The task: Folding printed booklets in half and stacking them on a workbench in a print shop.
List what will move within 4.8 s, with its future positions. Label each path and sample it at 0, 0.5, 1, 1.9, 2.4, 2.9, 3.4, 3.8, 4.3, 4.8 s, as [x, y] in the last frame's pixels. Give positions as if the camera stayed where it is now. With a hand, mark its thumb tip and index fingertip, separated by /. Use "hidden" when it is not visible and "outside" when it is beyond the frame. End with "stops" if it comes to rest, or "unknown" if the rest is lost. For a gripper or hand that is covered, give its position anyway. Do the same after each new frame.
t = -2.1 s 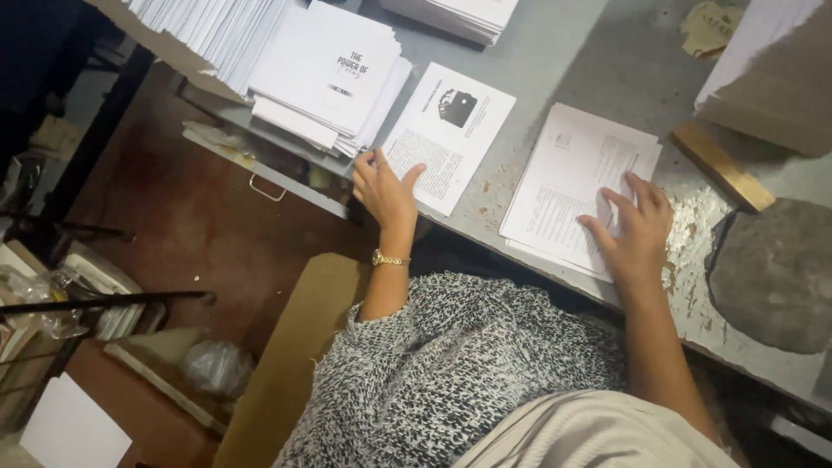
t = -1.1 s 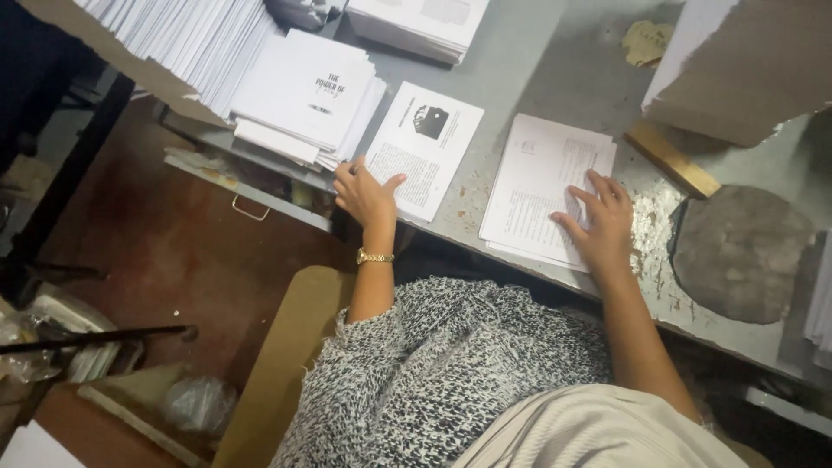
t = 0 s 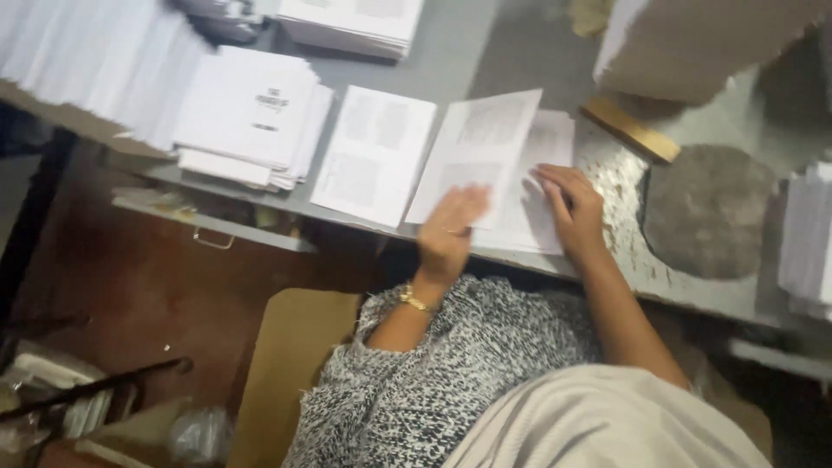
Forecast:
folded printed sheet with dark picture: [476, 159] [492, 174] [494, 170] [490, 173] [498, 176] [543, 174] [509, 174] [502, 169] [509, 182] [504, 189]
left hand: [477, 207]/[492, 203] [514, 230]/[518, 225] [498, 190]/[493, 185] [462, 132]/[445, 112] [488, 151]/[492, 140] [550, 214]/[542, 174] [541, 201]/[532, 166] [521, 194]/[510, 169] [430, 244]/[433, 254] [448, 205]/[445, 189]
right hand: [543, 183]/[535, 172] [545, 180]/[541, 172] [534, 182]/[541, 177] [531, 185]/[541, 180] [530, 187]/[554, 151] [604, 228]/[613, 198] [536, 215]/[539, 187] [526, 224]/[518, 193] stops

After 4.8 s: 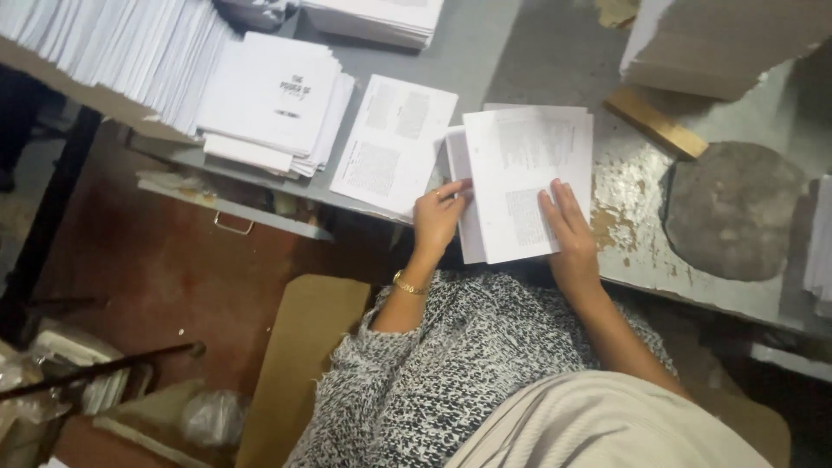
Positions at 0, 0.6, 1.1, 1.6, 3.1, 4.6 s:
folded printed sheet with dark picture: [526, 185] [519, 193] [563, 213] [560, 217] [551, 210] [543, 170]
left hand: [469, 199]/[466, 183] [485, 200]/[471, 194] [509, 217]/[490, 209] [489, 226]/[478, 220] [507, 213]/[484, 208] [496, 170]/[490, 158]
right hand: [548, 221]/[539, 194] [554, 252]/[589, 186] [605, 230]/[617, 214] [635, 229]/[643, 222] [623, 227]/[626, 219] [589, 178]/[596, 176]

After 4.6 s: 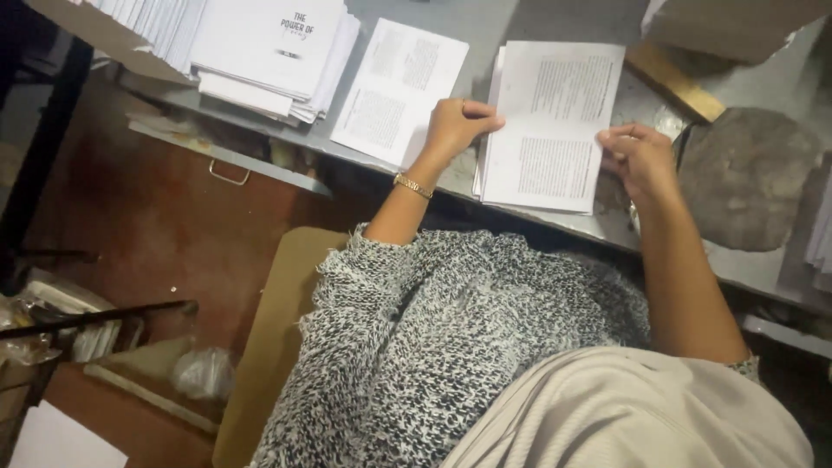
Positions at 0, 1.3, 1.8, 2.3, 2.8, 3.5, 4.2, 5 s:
folded printed sheet with dark picture: [551, 126] [532, 119] [531, 117] [533, 118] [531, 114] [532, 115] [531, 122] [529, 130]
wooden block: [676, 82] [676, 82] [676, 82] [668, 79] [627, 130] [626, 162] [643, 65] [650, 82]
left hand: [503, 124]/[497, 111] [490, 112]/[463, 65] [559, 133]/[585, 120] [564, 141]/[584, 128] [565, 142]/[571, 89] [565, 146]/[571, 85] [564, 157]/[566, 83] [505, 111]/[510, 92]
right hand: [598, 137]/[606, 134] [584, 128]/[595, 124] [577, 126]/[589, 127] [640, 88]/[679, 36] [603, 134]/[591, 111] [597, 172]/[594, 146] [620, 73]/[622, 45] [536, 137]/[549, 104]

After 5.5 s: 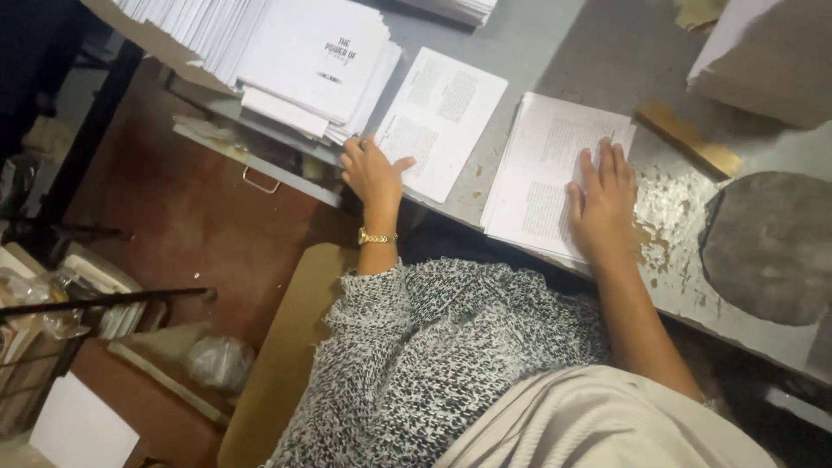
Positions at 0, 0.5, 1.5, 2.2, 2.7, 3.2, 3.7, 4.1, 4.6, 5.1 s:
folded printed sheet with umbrella illustration: [437, 124] [536, 158] [553, 177] [566, 180] [607, 188] [600, 187] [563, 176] [552, 188] [540, 198] [538, 200]
left hand: [411, 162]/[370, 142] [520, 201]/[539, 200] [553, 134]/[544, 80] [574, 186]/[570, 161] [608, 234]/[614, 190] [616, 209]/[624, 161] [569, 204]/[560, 181] [483, 234]/[480, 236] [500, 202]/[498, 185] [506, 197]/[496, 188]
right hand: [568, 187]/[583, 155] [606, 187]/[610, 168] [579, 199]/[626, 155] [599, 191]/[617, 161] [696, 274]/[698, 248] [603, 240]/[608, 244] [590, 234]/[582, 205] [581, 234]/[576, 207] [578, 239]/[577, 214] [573, 257]/[563, 219]

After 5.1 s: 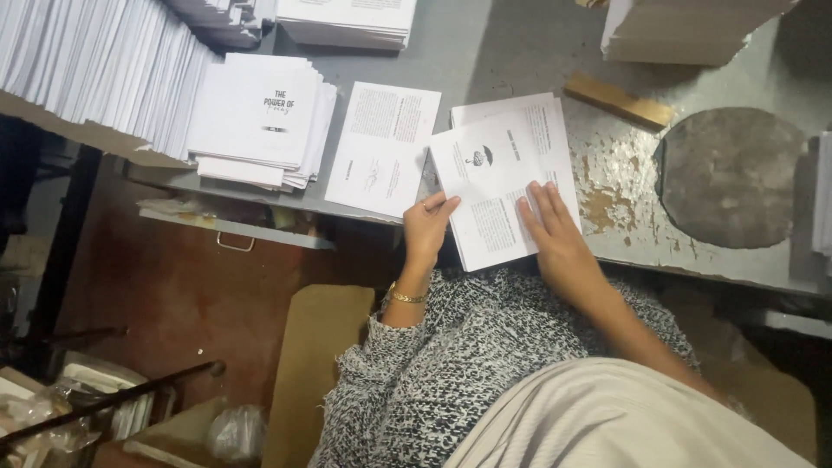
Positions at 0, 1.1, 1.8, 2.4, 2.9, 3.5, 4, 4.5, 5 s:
folded printed sheet with umbrella illustration: [494, 191] [529, 210] [526, 218] [526, 220] [525, 219] [535, 192] [540, 190] [529, 176] [507, 166]
left hand: [462, 196]/[451, 190] [466, 221]/[463, 216] [462, 225]/[460, 221] [460, 227]/[459, 221] [460, 225]/[457, 220] [497, 202]/[478, 196] [496, 197]/[485, 191] [485, 180]/[469, 166] [467, 167]/[439, 150]
right hand: [538, 236]/[517, 203] [598, 213]/[609, 202] [606, 233]/[608, 220] [608, 235]/[609, 222] [609, 231]/[610, 219] [592, 192]/[592, 185] [588, 191]/[593, 190] [576, 176]/[580, 174] [550, 168]/[556, 165]

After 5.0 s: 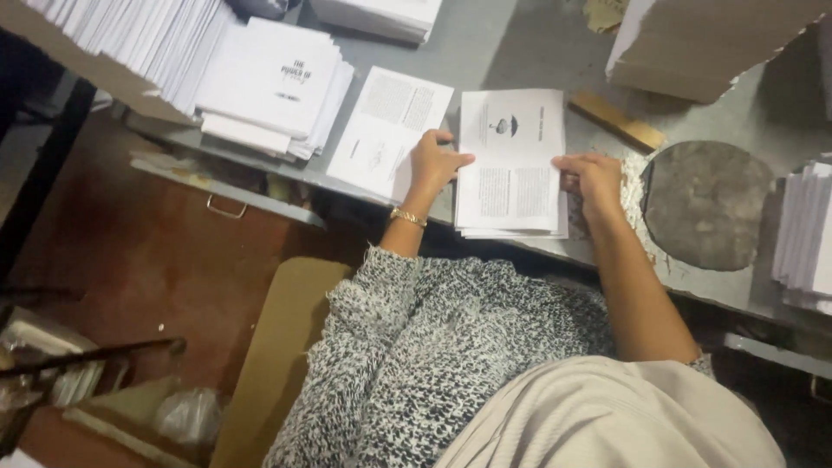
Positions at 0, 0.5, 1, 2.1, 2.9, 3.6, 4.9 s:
wooden block: [616, 121] [616, 121] [616, 121] [607, 125] [603, 207] [600, 221] [601, 150]
left hand: [472, 156]/[447, 138] [504, 152]/[514, 138] [535, 179]/[547, 165] [538, 180]/[552, 157] [538, 184]/[548, 137] [538, 185]/[549, 137] [540, 187]/[543, 128]
right hand: [552, 164]/[557, 164] [552, 160]/[554, 160] [555, 160]/[554, 159] [592, 140]/[594, 106] [593, 213]/[568, 206] [580, 228]/[563, 207] [584, 147]/[573, 127]

